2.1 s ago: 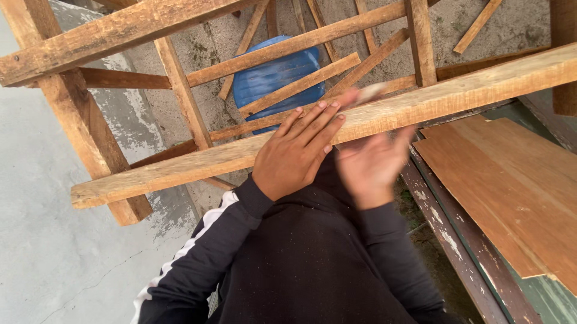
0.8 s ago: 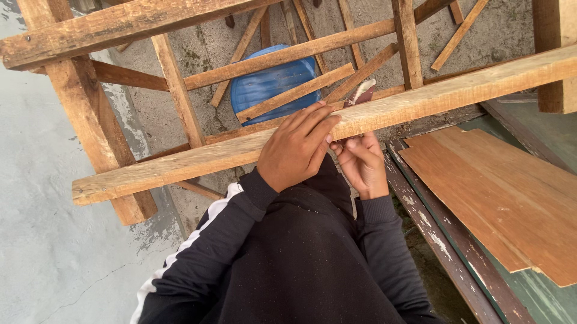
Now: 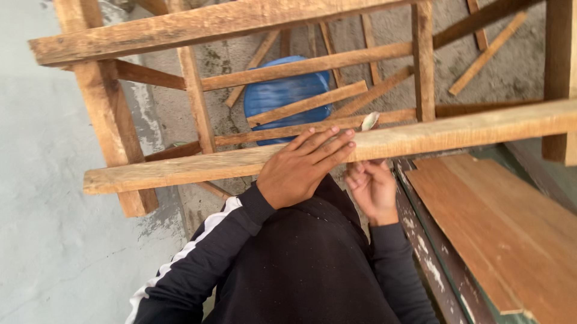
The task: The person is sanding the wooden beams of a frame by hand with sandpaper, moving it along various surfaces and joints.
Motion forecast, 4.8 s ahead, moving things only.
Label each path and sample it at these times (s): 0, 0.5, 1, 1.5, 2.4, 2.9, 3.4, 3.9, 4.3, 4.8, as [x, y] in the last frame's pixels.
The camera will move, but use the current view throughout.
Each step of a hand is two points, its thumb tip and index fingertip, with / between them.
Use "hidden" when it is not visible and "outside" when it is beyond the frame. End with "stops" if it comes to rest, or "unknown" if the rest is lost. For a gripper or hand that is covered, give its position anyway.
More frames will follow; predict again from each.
folded reddish-brown sandpaper with pale backing: [369, 123] [345, 149] [323, 173] [323, 171] [288, 182] [251, 170] [222, 162] [214, 167] [215, 167] [225, 163]
left hand: [325, 171]/[351, 144] [339, 181]/[352, 141] [313, 159]/[313, 133] [307, 160]/[308, 135] [246, 190]/[242, 158] [214, 183]/[214, 157] [219, 183]/[219, 157] [223, 184]/[221, 158] [224, 186]/[221, 160] [224, 189]/[224, 162]
right hand: [356, 164]/[354, 155] [338, 172]/[339, 176] [333, 183]/[333, 188] [329, 167]/[325, 170] [290, 183]/[285, 184] [275, 188]/[274, 192] [258, 192]/[257, 195] [251, 190]/[248, 194] [257, 192]/[253, 197] [252, 182]/[248, 185]

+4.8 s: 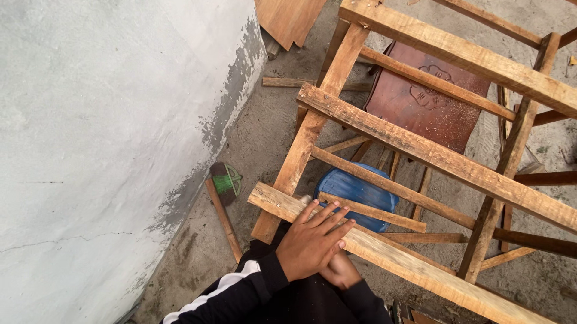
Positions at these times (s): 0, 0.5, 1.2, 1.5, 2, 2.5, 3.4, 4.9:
folded reddish-brown sandpaper with pale backing: [305, 200] [312, 199] [325, 197] [325, 195] [333, 199] [346, 227] [369, 279] [423, 292]
left hand: [343, 245]/[351, 221] [325, 231]/[331, 204] [316, 224]/[327, 202] [314, 224]/[321, 198] [332, 237]/[346, 211] [363, 257]/[375, 229] [408, 260]/[403, 230] [463, 288]/[464, 261]
right hand: [321, 233]/[307, 229] [321, 239]/[317, 238] [321, 241]/[317, 241] [322, 244]/[319, 246] [330, 247]/[325, 249] [348, 255]/[340, 242] [389, 270]/[386, 268] [435, 285]/[429, 282]

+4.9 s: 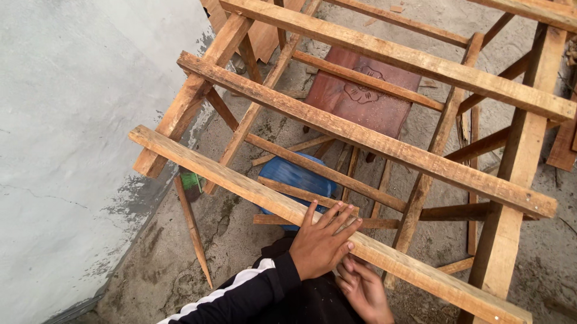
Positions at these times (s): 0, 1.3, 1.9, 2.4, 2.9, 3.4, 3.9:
folded reddish-brown sandpaper with pale backing: [339, 268] [406, 255] [402, 242] [393, 235] [412, 246] [385, 233] [373, 231]
left hand: [351, 244]/[357, 220] [384, 280]/[391, 250] [397, 268]/[401, 239] [390, 257]/[393, 230] [390, 263]/[398, 237] [361, 253]/[369, 225] [336, 243]/[347, 217]
right hand: [351, 260]/[345, 257] [394, 284]/[393, 262] [402, 283]/[399, 285] [396, 281]/[394, 279] [407, 288]/[407, 290] [380, 268]/[379, 269] [358, 260]/[356, 264]

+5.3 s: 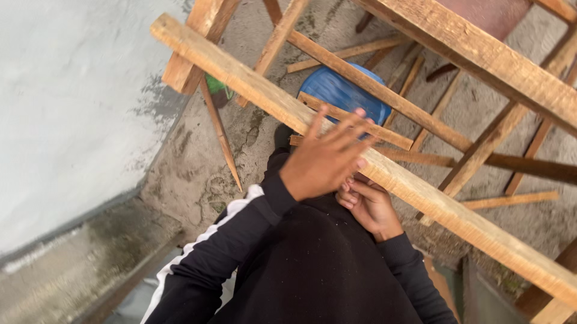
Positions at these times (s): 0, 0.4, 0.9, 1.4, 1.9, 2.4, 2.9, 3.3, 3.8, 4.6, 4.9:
folded reddish-brown sandpaper with pale backing: hidden [309, 113] [352, 214] hidden hidden hidden hidden hidden hidden hidden [193, 82]
left hand: [364, 163]/[374, 134] [298, 133]/[312, 111] [280, 118]/[295, 104] [265, 92]/[275, 84] [225, 56]/[236, 50] [185, 24]/[201, 26] [184, 17]/[197, 20] [204, 34]/[213, 40] [197, 30]/[206, 36] [192, 25]/[202, 23] [184, 15]/[197, 15]
right hand: [355, 186]/[354, 181] [301, 159]/[296, 161] [339, 225]/[347, 214] [312, 158]/[335, 135] [258, 112]/[287, 94] [205, 62]/[230, 50] [230, 79]/[257, 61] [294, 122]/[336, 113] [241, 128]/[270, 98] [194, 79]/[202, 16] [171, 100]/[213, 44]

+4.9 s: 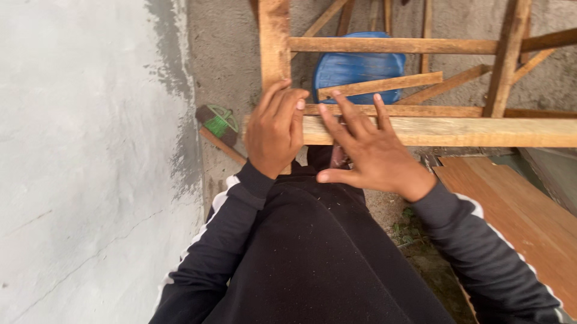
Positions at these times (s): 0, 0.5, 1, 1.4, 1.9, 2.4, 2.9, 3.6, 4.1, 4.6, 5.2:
folded reddish-brown sandpaper with pale backing: [338, 155] [330, 139] [375, 141] [384, 141] [385, 139] [368, 136] [325, 144] [271, 144] [283, 118] [319, 63] outside
left hand: [300, 101]/[304, 92] [293, 98]/[300, 90] [311, 104]/[313, 97] [371, 114]/[358, 107] [359, 109]/[348, 109] [293, 114]/[291, 107] [272, 122]/[280, 117] [282, 6]/outside outside outside outside
right hand: [328, 183]/[331, 109] [320, 150]/[320, 95] [365, 145]/[370, 99] [375, 151]/[376, 106] [378, 152]/[381, 102] [356, 151]/[359, 100] [316, 121]/[346, 83] [280, 124]/[310, 97] [302, 92]/[332, 93] [354, 52]/[343, 70] outside

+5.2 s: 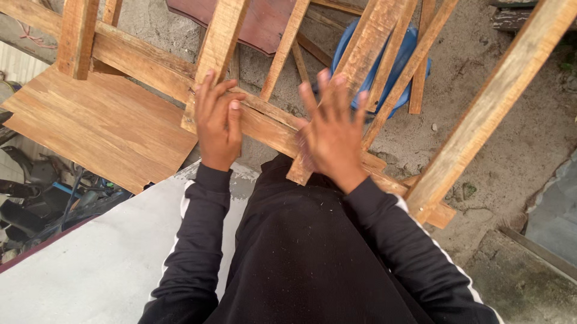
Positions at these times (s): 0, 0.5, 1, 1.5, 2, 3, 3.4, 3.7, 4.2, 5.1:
folded reddish-brown sandpaper with pale backing: [305, 151] [340, 132] [347, 135] [354, 108] [339, 115] [314, 111] [303, 95] [322, 95] [302, 95] [291, 76]
left hand: [234, 99]/[244, 97] [236, 82]/[237, 63] [242, 79]/[245, 61] [239, 68]/[243, 56] [238, 66]/[243, 56] [243, 69]/[253, 57] [259, 75]/[271, 59] [256, 74]/[267, 59] [260, 75]/[270, 60] [249, 65]/[252, 63]
right hand: [302, 119]/[311, 83] [340, 107]/[345, 91] [365, 108]/[358, 115] [350, 127]/[366, 129] [334, 136]/[340, 125] [310, 114]/[317, 117] [310, 102]/[312, 102] [321, 100]/[322, 106] [309, 99]/[310, 105] [286, 95]/[287, 90]

